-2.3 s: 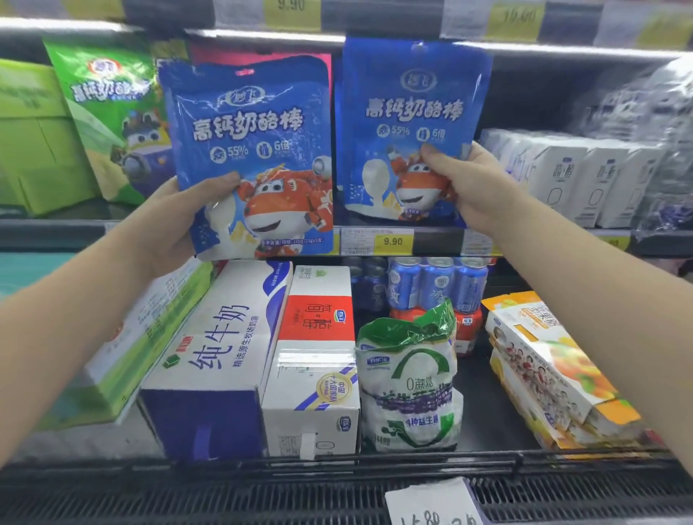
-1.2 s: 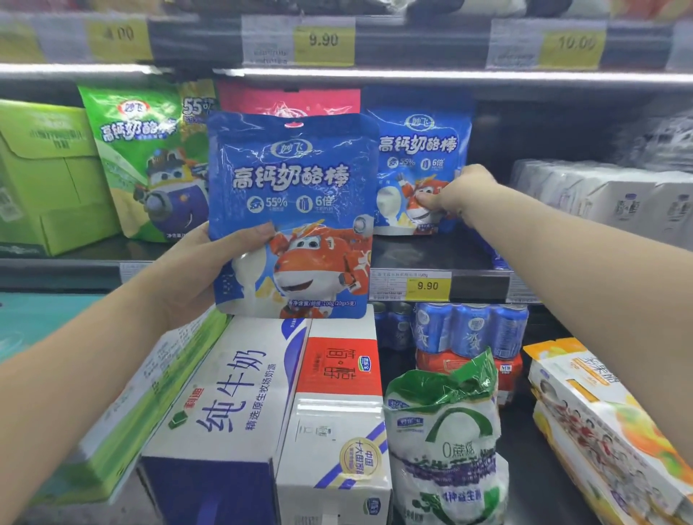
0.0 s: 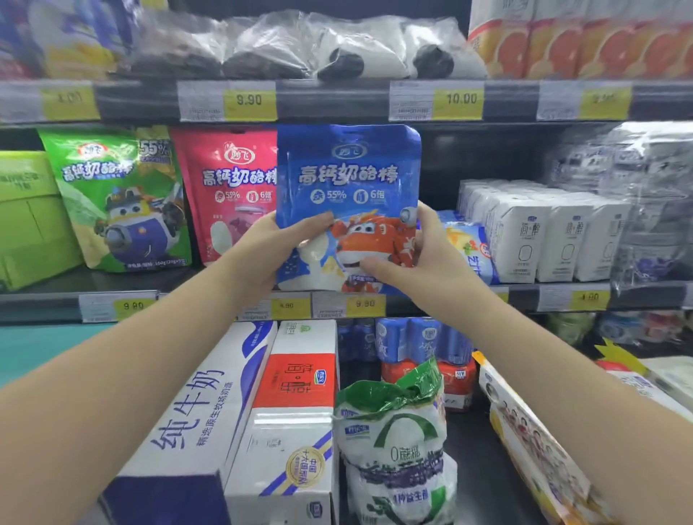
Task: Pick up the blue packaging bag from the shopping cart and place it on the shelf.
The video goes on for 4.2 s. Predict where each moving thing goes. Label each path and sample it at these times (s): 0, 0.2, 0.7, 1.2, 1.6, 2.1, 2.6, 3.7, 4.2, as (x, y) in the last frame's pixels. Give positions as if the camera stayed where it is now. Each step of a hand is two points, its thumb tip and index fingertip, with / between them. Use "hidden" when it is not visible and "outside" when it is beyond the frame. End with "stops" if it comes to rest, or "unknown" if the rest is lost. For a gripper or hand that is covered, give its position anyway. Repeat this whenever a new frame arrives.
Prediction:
blue cheese stick pouch: (349, 208) (362, 203) (370, 199) stops
left hand: (332, 219)/(337, 215) (351, 212)/(337, 202) (358, 252)/(323, 183) (342, 251)/(322, 183) (346, 257)/(323, 192) (351, 267)/(327, 208) (332, 257)/(315, 225) (234, 254)/(196, 239) (239, 257)/(209, 237)
right hand: (364, 262)/(390, 219) (374, 254)/(409, 191) (373, 254)/(414, 171) (369, 241)/(408, 167) (374, 244)/(413, 170) (386, 252)/(412, 208) (392, 243)/(421, 194) (261, 259)/(264, 229) (265, 257)/(278, 223)

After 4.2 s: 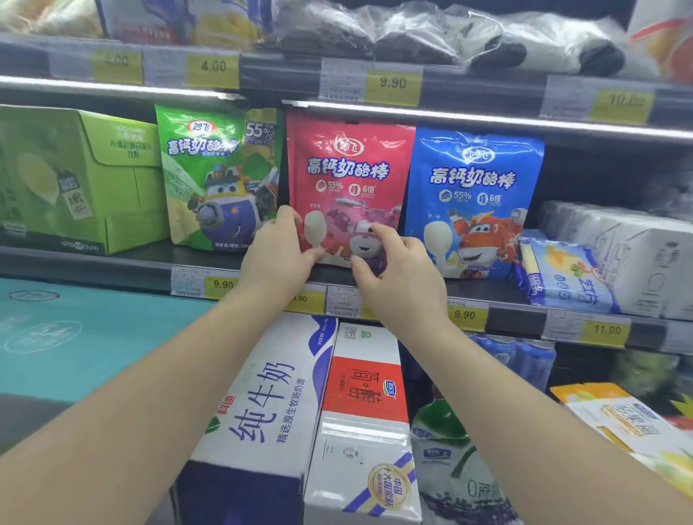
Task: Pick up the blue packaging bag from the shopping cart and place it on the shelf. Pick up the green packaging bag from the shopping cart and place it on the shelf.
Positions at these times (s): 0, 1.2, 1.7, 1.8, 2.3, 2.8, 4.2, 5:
left hand: (326, 250)/(299, 226) (210, 233)/(169, 206) (210, 234)/(174, 197) (212, 236)/(177, 199) (216, 239)/(177, 206) (254, 242)/(220, 192) unknown
right hand: (358, 252)/(374, 219) (232, 248)/(241, 206) (239, 244)/(250, 208) (239, 245)/(251, 209) (244, 244)/(256, 234) (292, 262)/(297, 227) unknown

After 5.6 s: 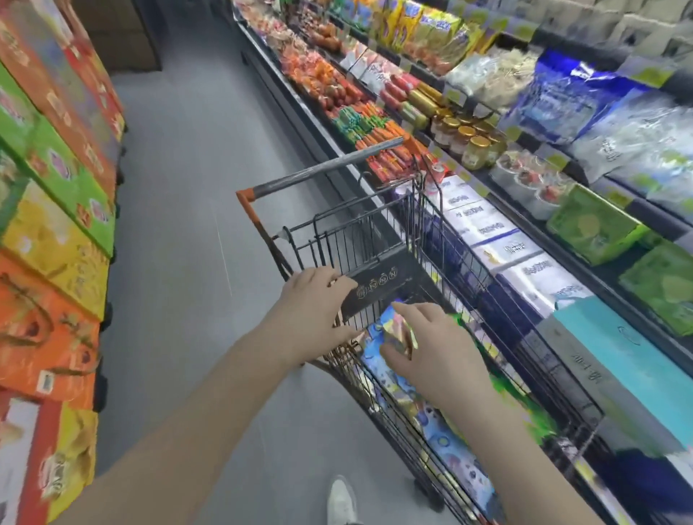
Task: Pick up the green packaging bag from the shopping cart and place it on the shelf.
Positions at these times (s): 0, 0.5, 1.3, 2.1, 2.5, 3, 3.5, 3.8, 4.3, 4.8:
black shopping cart with orange corners: (406, 330) (406, 330) (406, 330) (406, 320) (420, 345) (441, 386) (490, 450) (522, 499) outside outside
left hand: (362, 326)/(358, 274) (396, 308)/(410, 276) (379, 370)/(403, 350) (362, 378)/(352, 381) (373, 414)/(350, 415) (398, 474)/(375, 468) outside outside outside outside
right hand: (384, 345)/(394, 305) (409, 320)/(428, 300) (408, 397)/(434, 392) (394, 433)/(406, 453) (397, 476)/(406, 495) outside outside outside outside outside

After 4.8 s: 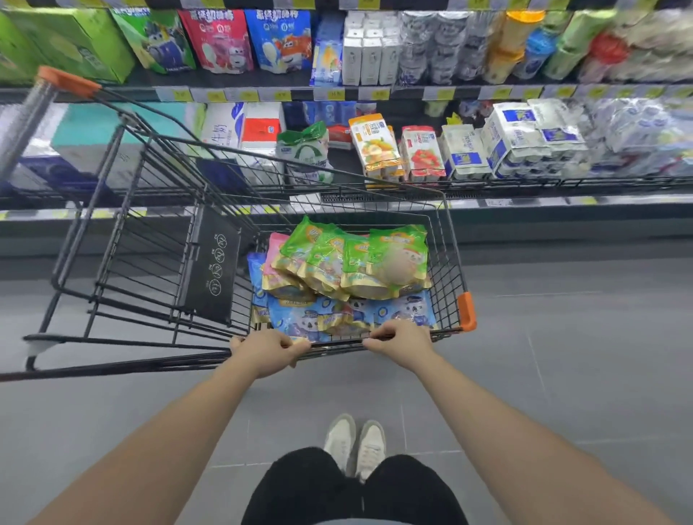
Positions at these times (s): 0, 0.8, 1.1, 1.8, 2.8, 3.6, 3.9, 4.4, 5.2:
black shopping cart with orange corners: (260, 258) (375, 250) (416, 250) (504, 246) (617, 238) (665, 233) (682, 235) outside outside
left hand: (309, 338)/(289, 367) (452, 326)/(434, 352) (504, 322)/(486, 348) (618, 311)/(596, 335) outside outside outside outside outside
right hand: (364, 339)/(370, 340) (493, 318)/(499, 328) (542, 317)/(545, 324) (675, 310)/(656, 304) outside outside outside outside outside

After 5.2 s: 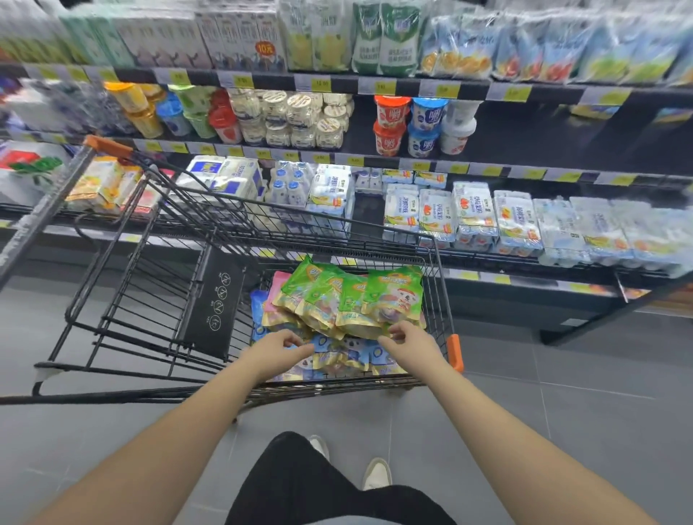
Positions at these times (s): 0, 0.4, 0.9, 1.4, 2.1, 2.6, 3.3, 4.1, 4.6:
green koala cheese stick pouch: (393, 298) (393, 298) (393, 298) (396, 306) (397, 307) (410, 312) (413, 270) (513, 261) (596, 238)
green koala cheese stick pouch: (354, 305) (354, 305) (354, 305) (354, 305) (355, 338) (362, 340) (338, 305) (398, 272) (450, 242)
left hand: (317, 346)/(304, 350) (327, 298)/(313, 297) (341, 294)/(326, 295) (343, 299)/(329, 300) (356, 302)/(337, 303) (371, 301)/(353, 308) (332, 269)/(316, 261) (441, 232)/(427, 237) (538, 215)/(526, 204)
right hand: (381, 337)/(388, 331) (378, 295)/(398, 297) (397, 286)/(422, 294) (388, 293)/(420, 308) (393, 302)/(401, 294) (405, 299)/(411, 295) (405, 263)/(406, 263) (557, 249)/(542, 251) (680, 242)/(656, 237)

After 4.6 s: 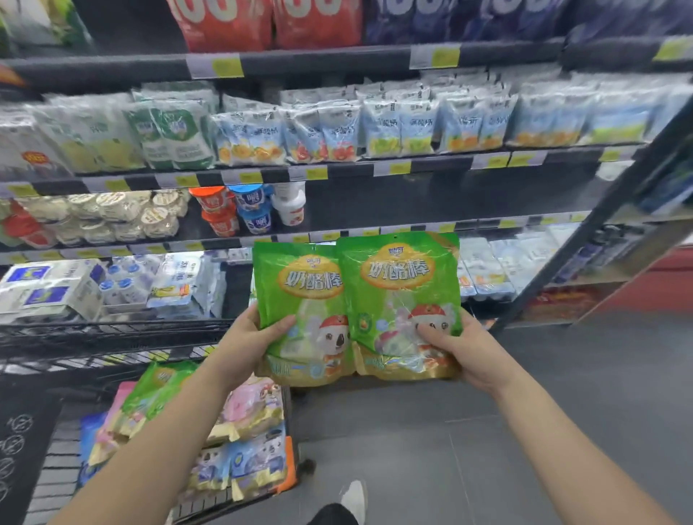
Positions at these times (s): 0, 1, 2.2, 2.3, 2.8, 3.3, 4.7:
green koala cheese stick pouch: (401, 305) (388, 204) (373, 202) (368, 196) (352, 185) (340, 162) (331, 152)
green koala cheese stick pouch: (304, 314) (314, 219) (303, 232) (300, 230) (300, 230) (309, 237) (317, 241)
left hand: (294, 318)/(292, 304) (314, 220)/(303, 218) (302, 237)/(290, 225) (295, 236)/(290, 224) (295, 236)/(289, 224) (303, 238)/(298, 228) (311, 243)/(307, 234)
right hand: (414, 329)/(417, 315) (400, 216)/(396, 214) (377, 215)/(375, 206) (373, 207)/(374, 198) (348, 205)/(347, 193) (338, 189)/(341, 173) (335, 178)/(335, 175)

